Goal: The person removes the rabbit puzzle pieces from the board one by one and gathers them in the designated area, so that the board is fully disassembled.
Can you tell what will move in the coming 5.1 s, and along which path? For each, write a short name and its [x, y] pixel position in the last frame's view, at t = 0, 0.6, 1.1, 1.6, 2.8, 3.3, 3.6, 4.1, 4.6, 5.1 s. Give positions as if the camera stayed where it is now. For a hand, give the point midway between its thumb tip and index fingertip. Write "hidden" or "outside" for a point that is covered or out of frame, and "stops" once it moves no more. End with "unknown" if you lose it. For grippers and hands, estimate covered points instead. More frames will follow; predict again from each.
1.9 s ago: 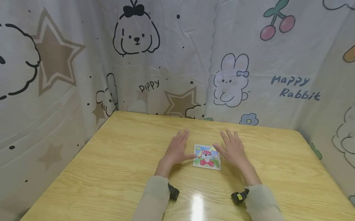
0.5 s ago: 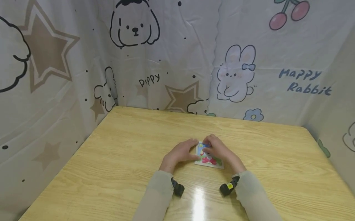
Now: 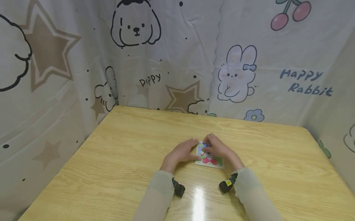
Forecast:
blue puzzle piece with yellow sun: [202, 147] [202, 146] [202, 145] [206, 146] [231, 149] [233, 150] stops
right hand: [202, 145] [202, 144] [201, 143] [207, 142] [231, 146] [233, 147] [232, 147] [231, 147] [217, 146] [207, 146]

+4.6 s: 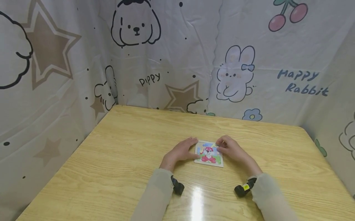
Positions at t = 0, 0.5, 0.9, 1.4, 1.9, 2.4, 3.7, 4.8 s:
blue puzzle piece with red ear tips: [209, 145] [209, 145] [207, 146] [207, 146] [208, 145] [208, 145] [235, 147] [243, 150]
right hand: [216, 145] [206, 144] [204, 144] [204, 145] [207, 143] [207, 142] [234, 144] [242, 147]

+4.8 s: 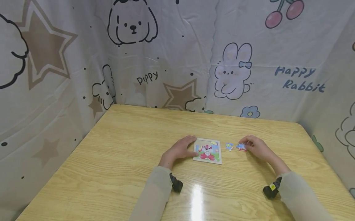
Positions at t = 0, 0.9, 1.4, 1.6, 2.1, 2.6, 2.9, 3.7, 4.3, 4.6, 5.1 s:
blue puzzle piece with pale yellow cloud: [215, 144] [215, 144] [215, 145] [215, 145] [215, 145] [214, 143] [215, 144] [216, 144] [229, 147] [236, 147] [246, 149]
right hand: [240, 145] [221, 143] [212, 145] [211, 145] [212, 145] [212, 143] [213, 143] [215, 140] [228, 142] [235, 143] [245, 145]

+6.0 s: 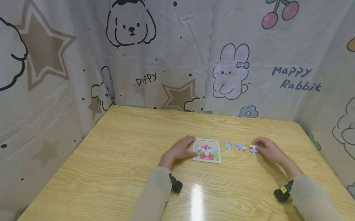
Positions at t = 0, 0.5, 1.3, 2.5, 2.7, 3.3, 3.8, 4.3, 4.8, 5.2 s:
blue puzzle piece with orange and white patch: [199, 148] [199, 148] [199, 148] [198, 148] [198, 148] [200, 147] [212, 148] [223, 151] [229, 152] [229, 153]
right hand: [251, 145] [249, 143] [215, 143] [199, 146] [199, 146] [201, 144] [213, 145] [223, 148] [228, 150] [228, 151]

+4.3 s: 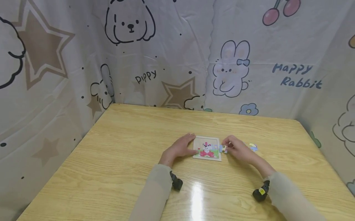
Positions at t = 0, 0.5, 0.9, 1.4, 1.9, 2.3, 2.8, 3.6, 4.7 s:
puzzle piece with rabbit face: [207, 147] [207, 147] [207, 147] [207, 147] [207, 147] [207, 147] [207, 146] [207, 145] [220, 147]
right hand: [223, 146] [228, 148] [228, 149] [227, 149] [216, 146] [208, 145] [205, 145] [205, 143] [220, 143]

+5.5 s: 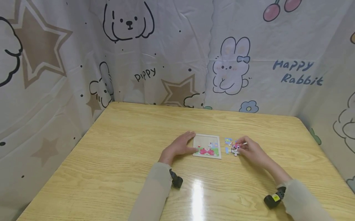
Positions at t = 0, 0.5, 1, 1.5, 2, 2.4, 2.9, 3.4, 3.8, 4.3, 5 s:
puzzle piece with rabbit face: [236, 149] [243, 150] [243, 151] hidden hidden hidden hidden hidden hidden hidden [242, 151]
pale blue and green puzzle piece: [214, 145] [214, 145] [214, 145] [214, 145] [214, 145] [213, 146] [214, 145] [215, 145] [222, 146] [234, 148] [248, 150]
right hand: [236, 145] [242, 147] [242, 148] [232, 145] [214, 143] [212, 144] [213, 143] [215, 142] [222, 142] [233, 144] [247, 146]

